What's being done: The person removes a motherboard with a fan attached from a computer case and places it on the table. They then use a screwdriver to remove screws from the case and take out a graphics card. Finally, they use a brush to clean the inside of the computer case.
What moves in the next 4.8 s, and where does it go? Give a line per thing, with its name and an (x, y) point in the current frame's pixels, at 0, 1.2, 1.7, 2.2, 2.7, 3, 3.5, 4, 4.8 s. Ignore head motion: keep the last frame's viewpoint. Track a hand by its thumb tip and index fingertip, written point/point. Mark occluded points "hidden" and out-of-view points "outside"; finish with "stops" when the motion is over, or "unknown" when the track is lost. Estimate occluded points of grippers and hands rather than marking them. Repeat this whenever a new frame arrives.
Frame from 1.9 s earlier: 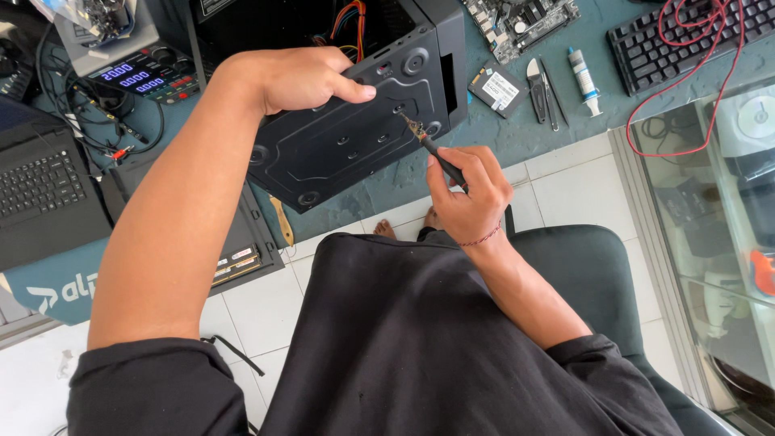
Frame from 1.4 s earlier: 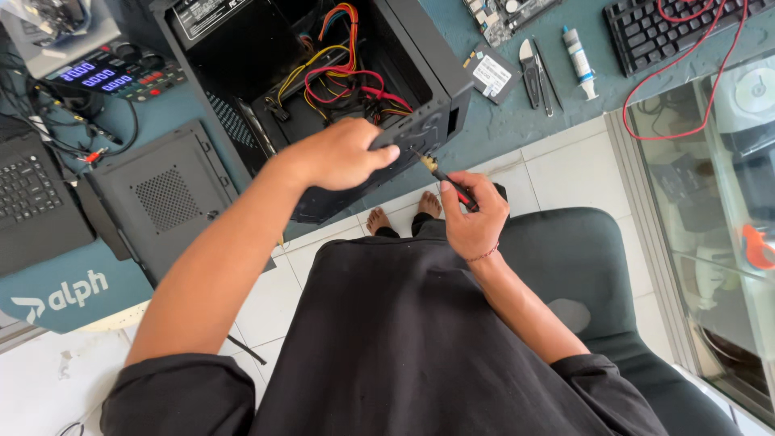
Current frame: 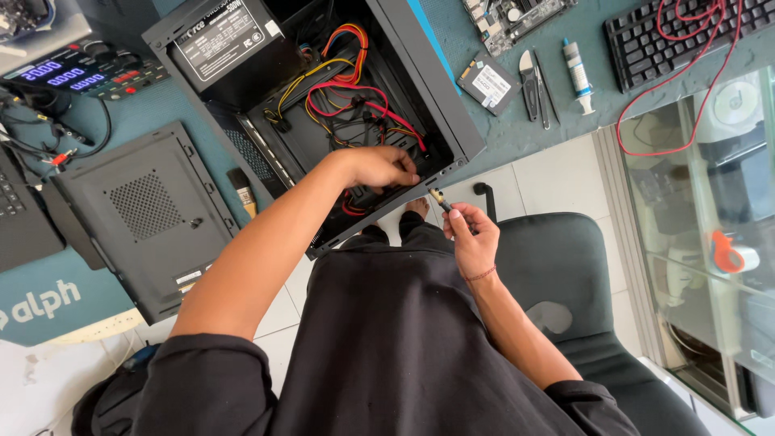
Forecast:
right hand: (453, 211)/(452, 206) (447, 211)/(427, 227) (437, 212)/(447, 212) (434, 215)/(444, 215) (438, 213)/(443, 215) (445, 211)/(434, 233) (435, 215)/(450, 214) (433, 213)/(439, 217) (429, 216)/(438, 217)

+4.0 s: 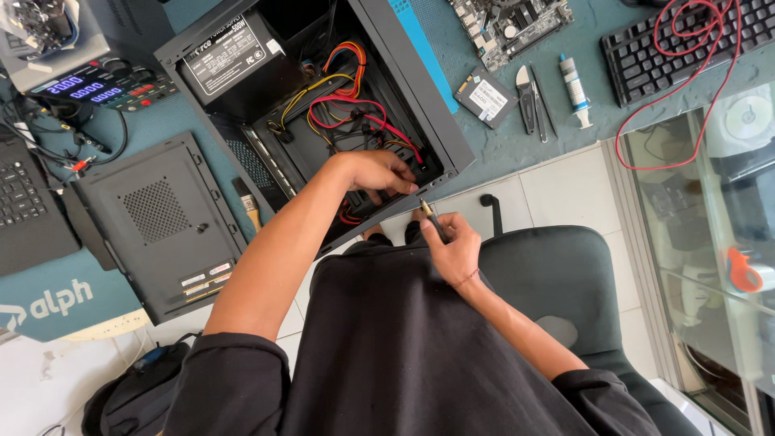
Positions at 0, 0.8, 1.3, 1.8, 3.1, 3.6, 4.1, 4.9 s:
black computer case: (320, 109) (319, 107) (321, 109) (321, 109) (318, 108) (317, 107) (304, 109) (304, 109)
black and red screwdriver with brass collar: (435, 222) (434, 222) (432, 218) (432, 219) (432, 217) (445, 226) (416, 212) (352, 223)
left hand: (417, 191)/(414, 184) (418, 192)/(414, 184) (417, 191)/(415, 184) (417, 193)/(414, 184) (416, 193)/(414, 183) (417, 191)/(413, 182) (367, 189)/(370, 173) (300, 217)/(298, 212)
right hand: (426, 222)/(432, 226) (423, 225)/(432, 226) (442, 216)/(436, 227) (433, 214)/(427, 227) (422, 219)/(433, 220) (441, 223)/(440, 227) (403, 208)/(406, 212) (332, 199)/(340, 231)

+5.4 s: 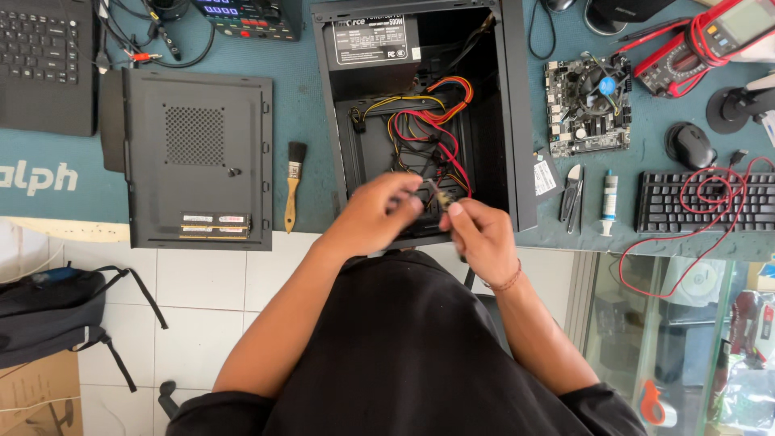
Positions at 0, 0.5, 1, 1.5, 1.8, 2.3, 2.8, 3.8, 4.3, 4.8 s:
black computer case: (424, 121) (423, 125) (434, 124) (431, 98) (428, 96) (428, 97) (428, 106) (429, 116) (425, 128) (411, 133)
black and red screwdriver with brass collar: (451, 208) (508, 252) (474, 269) (445, 250) (435, 249) (428, 236) (427, 237) (427, 252) (427, 276) (421, 275)
left hand: (419, 202)/(420, 181) (427, 245)/(425, 242) (443, 213)/(422, 214) (445, 161)/(428, 148) (432, 151)/(418, 142) (441, 156)/(432, 145) (445, 182)/(430, 171) (445, 216)/(430, 215) (442, 245)/(436, 223) (446, 223)/(435, 231)
right hand: (454, 205)/(442, 227) (509, 252)/(495, 257) (475, 275)/(469, 267) (440, 260)/(443, 250) (428, 259)/(429, 251) (425, 247)/(420, 239) (423, 248)/(422, 239) (420, 255)/(430, 243) (428, 261)/(413, 263) (425, 261)/(410, 271)

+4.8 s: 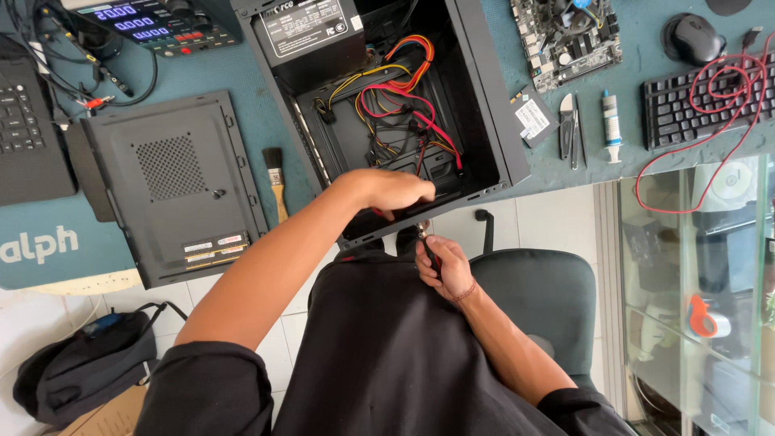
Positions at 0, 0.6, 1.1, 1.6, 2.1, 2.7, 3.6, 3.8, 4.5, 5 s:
left hand: (437, 195)/(430, 205) (427, 206)/(431, 197) stops

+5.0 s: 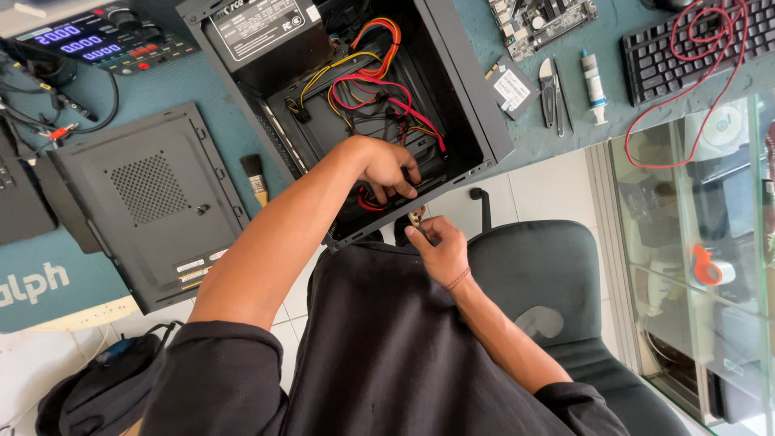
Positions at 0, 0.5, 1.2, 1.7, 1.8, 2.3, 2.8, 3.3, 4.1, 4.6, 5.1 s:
black computer case: (349, 99) (347, 101) (349, 100) (349, 99) (349, 99) (349, 100) (348, 100) (346, 100) (348, 96) (349, 92) (347, 84)
black and red screwdriver with brass collar: (420, 229) (420, 230) (421, 234) (420, 232) (424, 241) (419, 236) (418, 233) (422, 233) (446, 243) (465, 230) (458, 162)
left hand: (414, 200)/(415, 182) (413, 200)/(415, 182) (415, 201)/(416, 184) (414, 201)/(416, 183) (414, 201)/(416, 182) (416, 201)/(417, 183) (414, 201)/(416, 184) (414, 200)/(417, 183) (418, 195)/(416, 175) (434, 190)/(418, 180) (432, 181)/(418, 184)
right hand: (408, 231)/(420, 234) (421, 235)/(416, 237) (412, 235)/(420, 238) (412, 235)/(419, 236) (420, 229)/(410, 244) (421, 228)/(411, 248) (415, 235)/(414, 237) (413, 233)/(422, 234) (437, 246)/(447, 243) (457, 237)/(468, 233) (459, 174)/(464, 168)

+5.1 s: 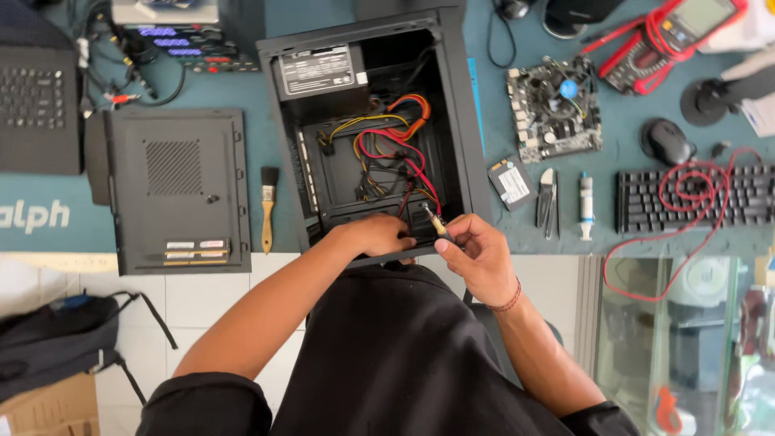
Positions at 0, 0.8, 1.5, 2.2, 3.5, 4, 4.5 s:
black computer case: (373, 139) (370, 134) (370, 134) (370, 134) (385, 153) (387, 145) (393, 105)
black and red screwdriver with brass collar: (443, 233) (387, 204) (409, 207) (439, 204) hidden hidden hidden
left hand: (419, 241)/(408, 240) (332, 164)/(335, 159) (378, 189)/(385, 188) (416, 184)/(418, 175) (311, 196)/(279, 173) (301, 214)/(281, 175) (289, 183)/(266, 137)
right hand: (440, 243)/(447, 240) (386, 214)/(389, 214) (396, 203)/(403, 200) (430, 199)/(436, 191) (476, 141)/(490, 127) (457, 163)/(481, 133) (460, 135)/(486, 98)

